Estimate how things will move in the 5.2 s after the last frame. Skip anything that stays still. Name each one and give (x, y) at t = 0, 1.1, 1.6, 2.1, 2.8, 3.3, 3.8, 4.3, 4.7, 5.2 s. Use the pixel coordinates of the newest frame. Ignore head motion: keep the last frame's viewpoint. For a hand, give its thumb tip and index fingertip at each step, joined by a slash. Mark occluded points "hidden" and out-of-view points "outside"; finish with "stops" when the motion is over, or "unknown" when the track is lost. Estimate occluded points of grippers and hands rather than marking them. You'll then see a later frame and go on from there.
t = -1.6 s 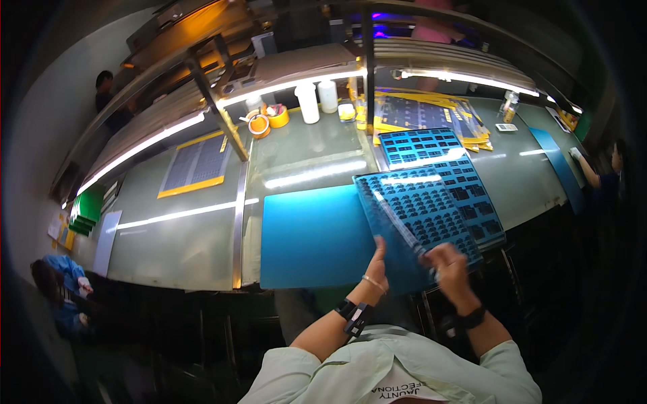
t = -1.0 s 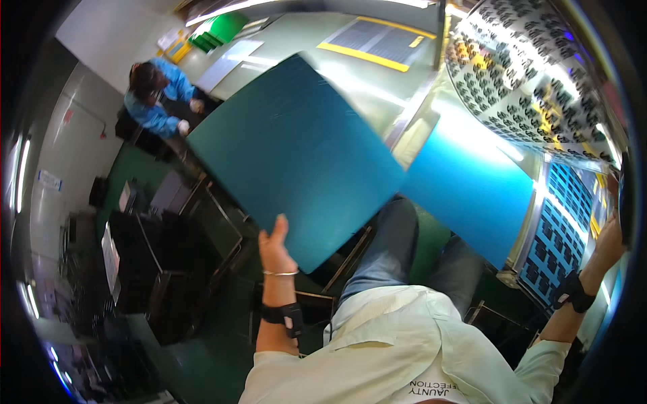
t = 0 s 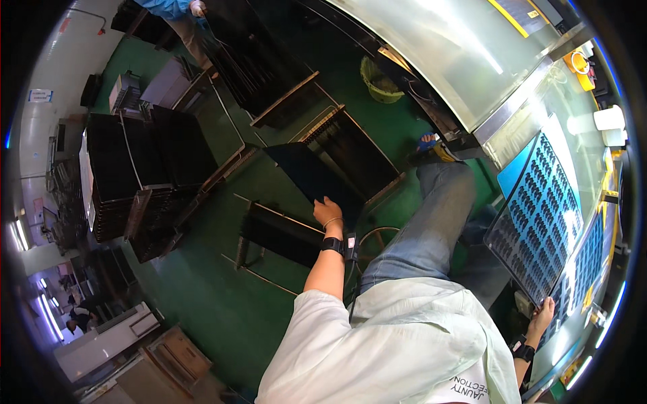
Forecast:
clear film with small black patterns: (538, 217) (543, 219) (535, 218) (533, 217) (546, 214) (547, 203) (544, 207) (548, 206) (546, 206) (543, 202)
left hand: (326, 196)/(315, 199) (338, 189)/(329, 190) (347, 176)/(328, 177) (471, 208)/(470, 207) (503, 161)/(494, 165) (484, 166)/(485, 157) (480, 173)/(479, 168) (482, 170)/(480, 163) (482, 170)/(479, 161) (474, 166)/(475, 158)
right hand: (548, 297)/(546, 296) (550, 296)/(547, 296) (546, 296)/(545, 294) (529, 304)/(531, 300) (522, 293)/(524, 289) (538, 282)/(536, 285) (529, 286)/(527, 290) stops

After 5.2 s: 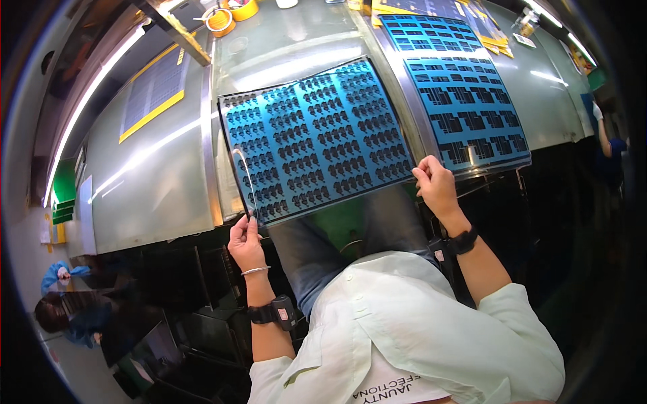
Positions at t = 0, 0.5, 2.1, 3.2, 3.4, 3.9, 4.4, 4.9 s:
clear film with small black patterns: (314, 141) (315, 141) (318, 140) (313, 151) (334, 97) hidden hidden hidden
blue sheet: (314, 143) (314, 143) (320, 144) (312, 154) (331, 101) hidden hidden hidden
left hand: (251, 221)/(248, 215) (264, 220)/(251, 212) (253, 137)/(234, 124) (233, 225)/(240, 224) (217, 198)/(236, 188) (338, 204)/(322, 160) (313, 206)/(311, 164) (300, 197)/(302, 154)
right hand: (416, 170)/(421, 172) (421, 168)/(425, 172) (368, 79)/(358, 63) (394, 182)/(387, 184) (439, 158)/(439, 158) unknown

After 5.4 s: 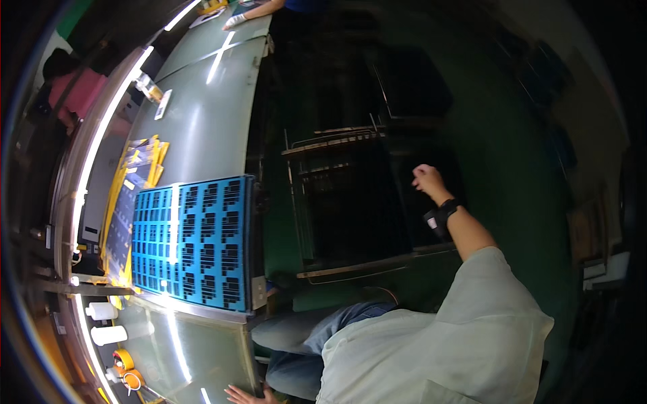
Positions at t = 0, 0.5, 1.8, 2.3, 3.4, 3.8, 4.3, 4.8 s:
blue sheet: hidden hidden (449, 107) (253, 98) (188, 389) (223, 367) (229, 366) (229, 366)
clear film with black block patterns: (190, 242) (190, 242) (190, 242) (190, 242) (190, 242) (190, 242) (190, 242) (171, 227)
left hand: (261, 389)/(230, 386) (262, 400)/(248, 402) (263, 390)/(265, 378) (259, 387)/(255, 371) outside outside/(270, 397) outside/(281, 398) (241, 292)/(204, 283)
right hand: (415, 172)/(413, 176) (430, 227)/(432, 226) (489, 143)/(491, 150) (317, 162)/(305, 152) (207, 383)/(192, 391) (256, 343)/(230, 335) (260, 292)/(254, 286) (150, 187)/(157, 189)

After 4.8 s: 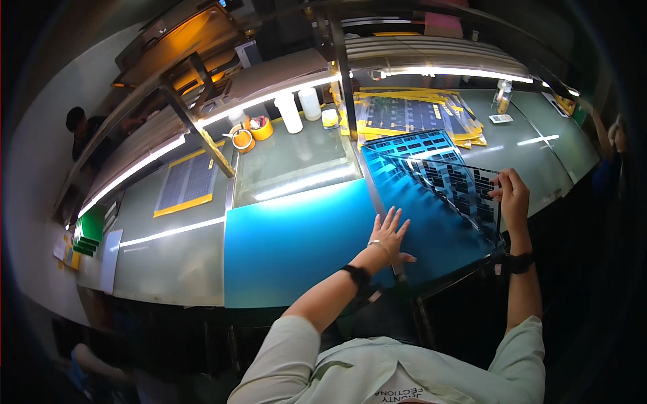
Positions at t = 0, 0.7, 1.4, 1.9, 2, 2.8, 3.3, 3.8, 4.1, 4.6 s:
clear film with black block patterns: (445, 180) (441, 187) (337, 233) (309, 245) (309, 244) (299, 248) (295, 251) (293, 251) (302, 249) (295, 248)
left hand: (413, 260)/(407, 222) (355, 212)/(384, 212) (246, 263)/(247, 266) (224, 299)/(225, 300) (224, 299)/(224, 300) (230, 302)/(225, 299) (233, 303)/(229, 297) (231, 312)/(234, 315) (233, 312)/(239, 320) (252, 237)/(234, 226)
right hand: (502, 174)/(499, 179) (538, 251)/(543, 235) (422, 280)/(425, 277) (392, 285)/(397, 285) (391, 285)/(397, 285) (399, 283)/(406, 281) (398, 281)/(405, 280) (390, 262)/(382, 243) (369, 198)/(366, 184) (367, 195)/(364, 179)

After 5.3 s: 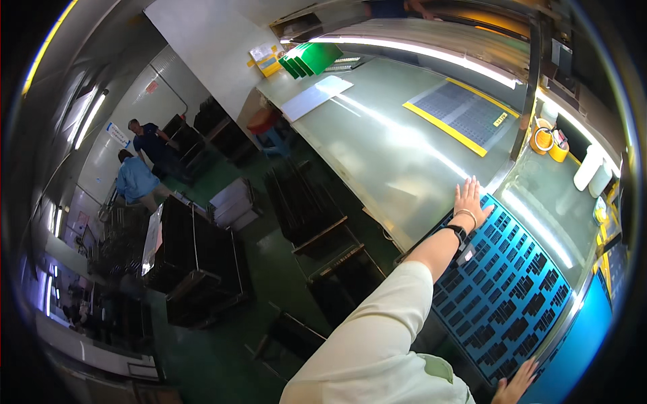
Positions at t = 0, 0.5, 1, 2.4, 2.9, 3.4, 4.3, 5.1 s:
blue sheet: (500, 288) (489, 285) (510, 254) (513, 314) (539, 374) stops
blue sheet: (576, 343) (576, 343) (576, 343) (558, 380) (551, 388) (556, 378) (580, 354) (560, 378)
clear film with black block patterns: hidden hidden hidden hidden hidden (559, 386) (548, 383) (502, 309)
left hand: (492, 207)/(476, 182) (403, 270)/(389, 247) (427, 297)/(424, 263) (466, 304)/(475, 278) (548, 348)/(545, 379) (535, 359)/(532, 388) (528, 363)/(531, 372) (411, 245)/(407, 241)
right hand: (505, 375)/(528, 359) (500, 380)/(515, 361) (607, 290)/(604, 282) unknown

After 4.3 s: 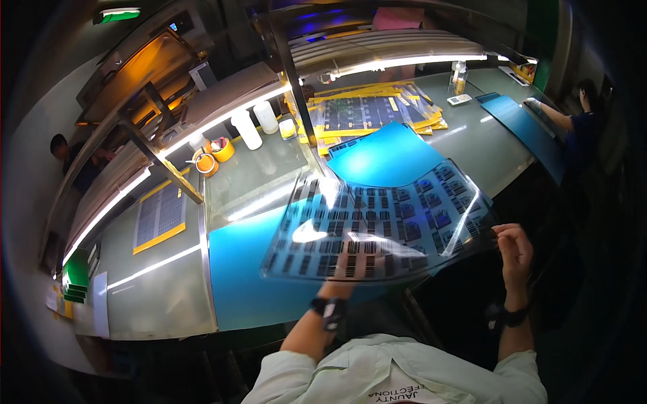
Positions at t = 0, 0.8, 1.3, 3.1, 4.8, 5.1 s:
blue sheet: (389, 172) (411, 188) stops
clear film with black block patterns: (376, 224) (298, 264) (297, 263) (273, 271) stops
left hand: (354, 245)/(373, 237) (217, 321)/(214, 322) (216, 323)/(214, 324) (218, 329)/(215, 334) (212, 261)/(198, 256) (210, 260)/(195, 257)
right hand: (502, 239)/(500, 234) (385, 289)/(389, 291) (387, 288)/(392, 290) (387, 284)/(391, 287) (324, 212)/(321, 195) (336, 243)/(335, 217)

